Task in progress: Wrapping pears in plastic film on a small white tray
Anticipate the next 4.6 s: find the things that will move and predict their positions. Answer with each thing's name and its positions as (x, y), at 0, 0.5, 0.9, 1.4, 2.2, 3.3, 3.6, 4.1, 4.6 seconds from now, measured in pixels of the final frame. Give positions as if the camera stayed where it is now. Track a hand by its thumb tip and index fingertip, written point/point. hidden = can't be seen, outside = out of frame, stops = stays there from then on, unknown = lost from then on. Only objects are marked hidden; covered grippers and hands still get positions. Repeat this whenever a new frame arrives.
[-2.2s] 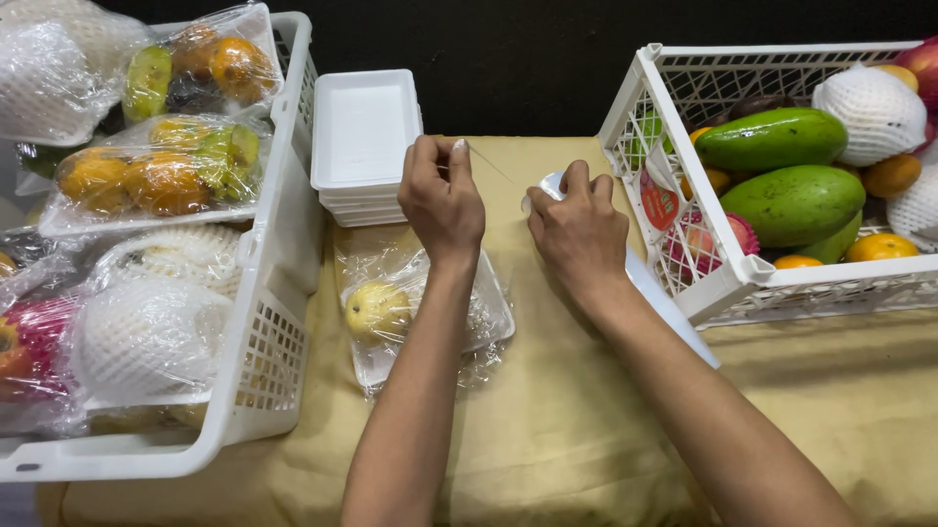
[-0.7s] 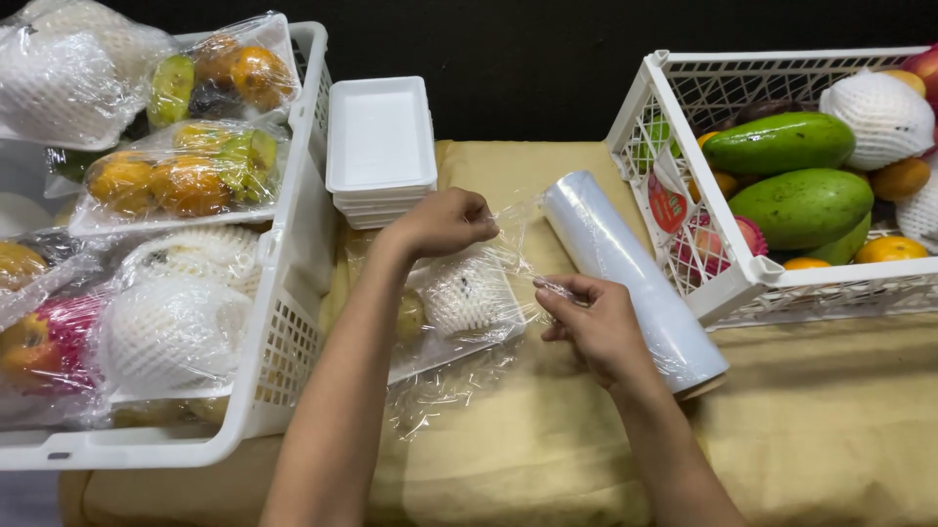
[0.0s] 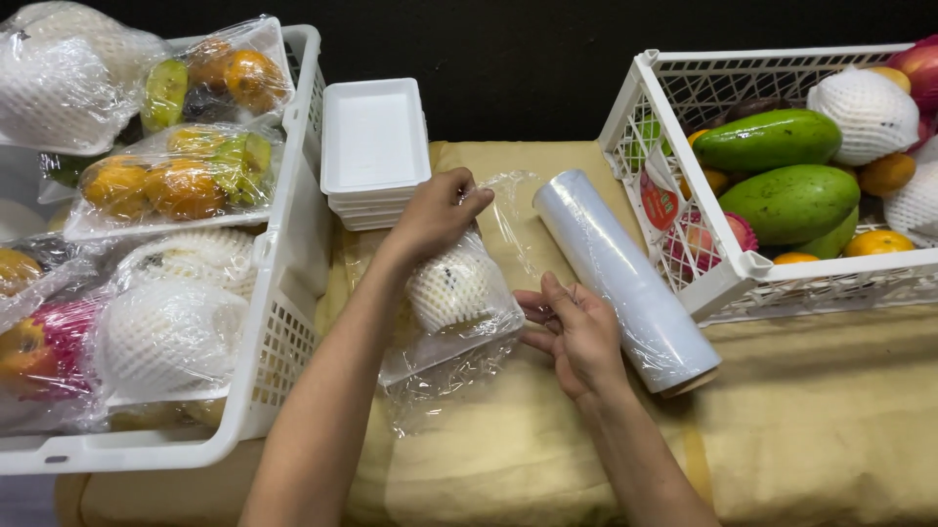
small white tray of two pears in plastic film: (441, 303) (441, 309) (438, 306) (446, 310) (444, 313) (450, 319) (461, 313) (459, 324) (462, 329)
left hand: (488, 195)/(469, 208) (464, 194)/(457, 214) (465, 205)/(454, 222) (458, 221)/(445, 229) (459, 224)/(445, 227) (472, 213)/(474, 238) (430, 275)/(422, 263) (433, 256)/(431, 265) (433, 271)/(424, 280)
right hand: (546, 272)/(541, 300) (544, 272)/(534, 295) (547, 275)/(542, 303) (520, 303)/(519, 304) (477, 304)/(492, 260) (455, 333)/(487, 248) (477, 342)/(507, 256) (499, 252)/(517, 270) (521, 265)/(534, 271)

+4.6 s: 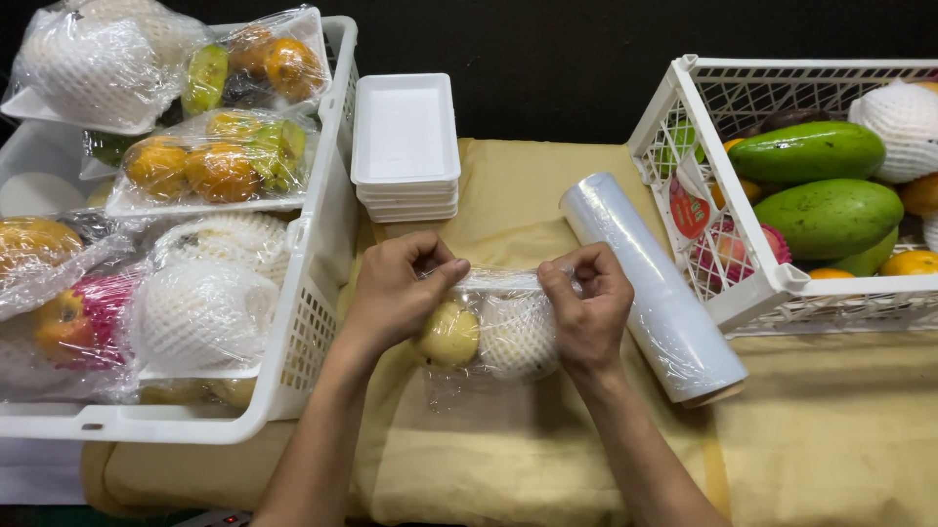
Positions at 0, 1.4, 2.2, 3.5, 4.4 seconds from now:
small white tray of two pears in plastic film: (488, 325) (486, 328) (496, 341) (501, 302) (525, 274)
left hand: (462, 266)/(452, 274) (426, 285)/(439, 265) (470, 275)/(479, 263) (417, 222)/(429, 256) (446, 283)/(449, 307)
right hand: (549, 265)/(562, 271) (549, 280)/(539, 277) (493, 266)/(501, 228) (563, 250)/(548, 227) (604, 223)/(558, 209)

